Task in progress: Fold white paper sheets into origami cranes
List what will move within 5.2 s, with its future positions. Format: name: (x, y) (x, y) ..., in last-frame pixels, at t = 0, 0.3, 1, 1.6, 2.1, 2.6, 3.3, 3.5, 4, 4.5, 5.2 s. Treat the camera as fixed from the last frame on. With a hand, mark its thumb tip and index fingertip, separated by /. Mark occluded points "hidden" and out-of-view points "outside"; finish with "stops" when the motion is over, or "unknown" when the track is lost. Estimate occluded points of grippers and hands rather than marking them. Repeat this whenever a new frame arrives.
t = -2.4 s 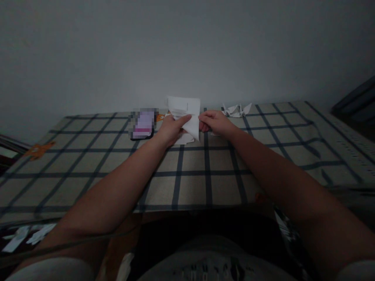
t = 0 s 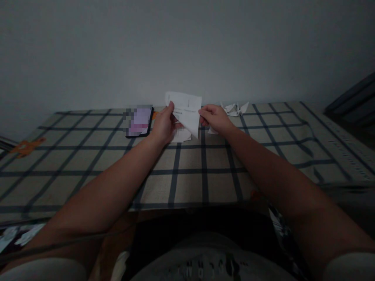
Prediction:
partly folded white printed paper sheet: (186, 109) (187, 110) (183, 108) (181, 107) (181, 107) (181, 107) (183, 103) (184, 101) (186, 100) (188, 98) (191, 96)
left hand: (174, 99)/(179, 107) (192, 115)/(191, 115) (190, 114)/(187, 112) (188, 112)/(184, 111) (188, 113)/(186, 111) (188, 112)/(185, 111) (194, 120)/(191, 119) (195, 120)/(194, 120) (196, 120)/(195, 121) (197, 122)/(196, 125) (197, 124)/(197, 125)
right hand: (198, 111)/(201, 116) (198, 111)/(201, 117) (194, 116)/(196, 119) (193, 116)/(197, 123) (192, 119)/(195, 124) (191, 122)/(195, 124) (192, 118)/(195, 121) (193, 116)/(196, 119) (194, 115)/(197, 120) (194, 112)/(199, 117) (196, 110)/(200, 115)

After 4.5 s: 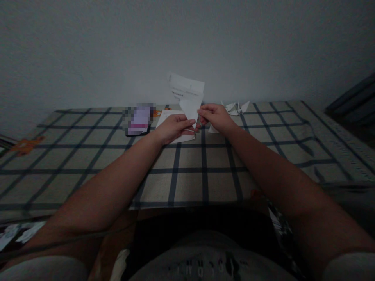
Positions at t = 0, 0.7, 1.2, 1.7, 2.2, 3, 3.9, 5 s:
partly folded white printed paper sheet: (189, 97) (191, 94) (190, 93) (193, 92) (185, 105) (187, 112) stops
left hand: (198, 121)/(196, 124) (197, 123)/(198, 124) (196, 124)/(196, 126) (197, 126)/(197, 122) (190, 110)/(189, 113) (191, 114)/(188, 111) (190, 113)/(186, 108) (191, 114)/(189, 110)
right hand: (194, 110)/(199, 116) (196, 109)/(200, 113) (195, 108)/(200, 113) (197, 108)/(200, 111) (193, 116)/(197, 120) (194, 113)/(199, 119) (193, 108)/(200, 119) (194, 113)/(200, 123)

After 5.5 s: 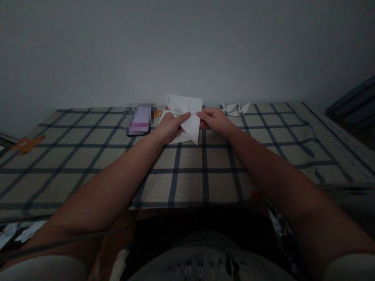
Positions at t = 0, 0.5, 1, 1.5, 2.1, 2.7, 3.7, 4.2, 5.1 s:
left hand: (192, 114)/(189, 111) (192, 114)/(190, 111) (183, 103)/(182, 110) (176, 100)/(173, 108) (191, 110)/(190, 116) (192, 112)/(189, 116) (190, 112)/(189, 114) (180, 99)/(183, 110) (189, 107)/(189, 115)

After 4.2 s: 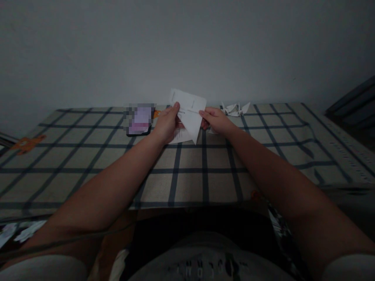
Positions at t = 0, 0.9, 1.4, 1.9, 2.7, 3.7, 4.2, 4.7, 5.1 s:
partly folded white printed paper sheet: (190, 111) (192, 108) (194, 105) (195, 104) (195, 102) (201, 93) (203, 92) (204, 91) (196, 100)
left hand: (180, 100)/(183, 111) (189, 107)/(189, 115) (189, 106)/(190, 115) (193, 110)/(192, 119) (194, 115)/(193, 121) (197, 119)/(199, 123) (196, 121)/(199, 124) (201, 131)/(202, 123) (192, 111)/(191, 117)
right hand: (196, 111)/(201, 120) (196, 109)/(203, 119) (199, 108)/(205, 118) (200, 106)/(207, 116) (196, 108)/(204, 121) (200, 101)/(206, 116) (203, 97)/(209, 112) (204, 97)/(210, 112) (196, 106)/(205, 120)

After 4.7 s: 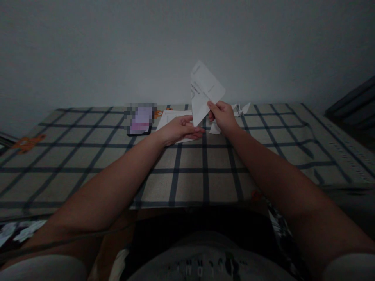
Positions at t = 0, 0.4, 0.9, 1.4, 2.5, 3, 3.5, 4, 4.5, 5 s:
partly folded white printed paper sheet: (204, 91) (196, 100) (193, 106) (192, 110) (203, 93) (203, 93) (204, 92) (197, 98) (197, 99) (201, 95)
left hand: (201, 130)/(202, 123) (193, 111)/(191, 117) (188, 107)/(186, 115) (183, 102)/(183, 110) (200, 127)/(198, 129) (199, 127)/(200, 128) (198, 129)/(199, 129) (198, 119)/(198, 117) (197, 116)/(194, 119) (197, 117)/(194, 120)
right hand: (205, 97)/(210, 112) (196, 106)/(205, 120) (194, 110)/(202, 122) (194, 111)/(202, 123) (202, 99)/(207, 113) (202, 99)/(207, 113) (203, 98)/(208, 112) (198, 104)/(205, 116) (196, 105)/(205, 117) (200, 101)/(207, 114)

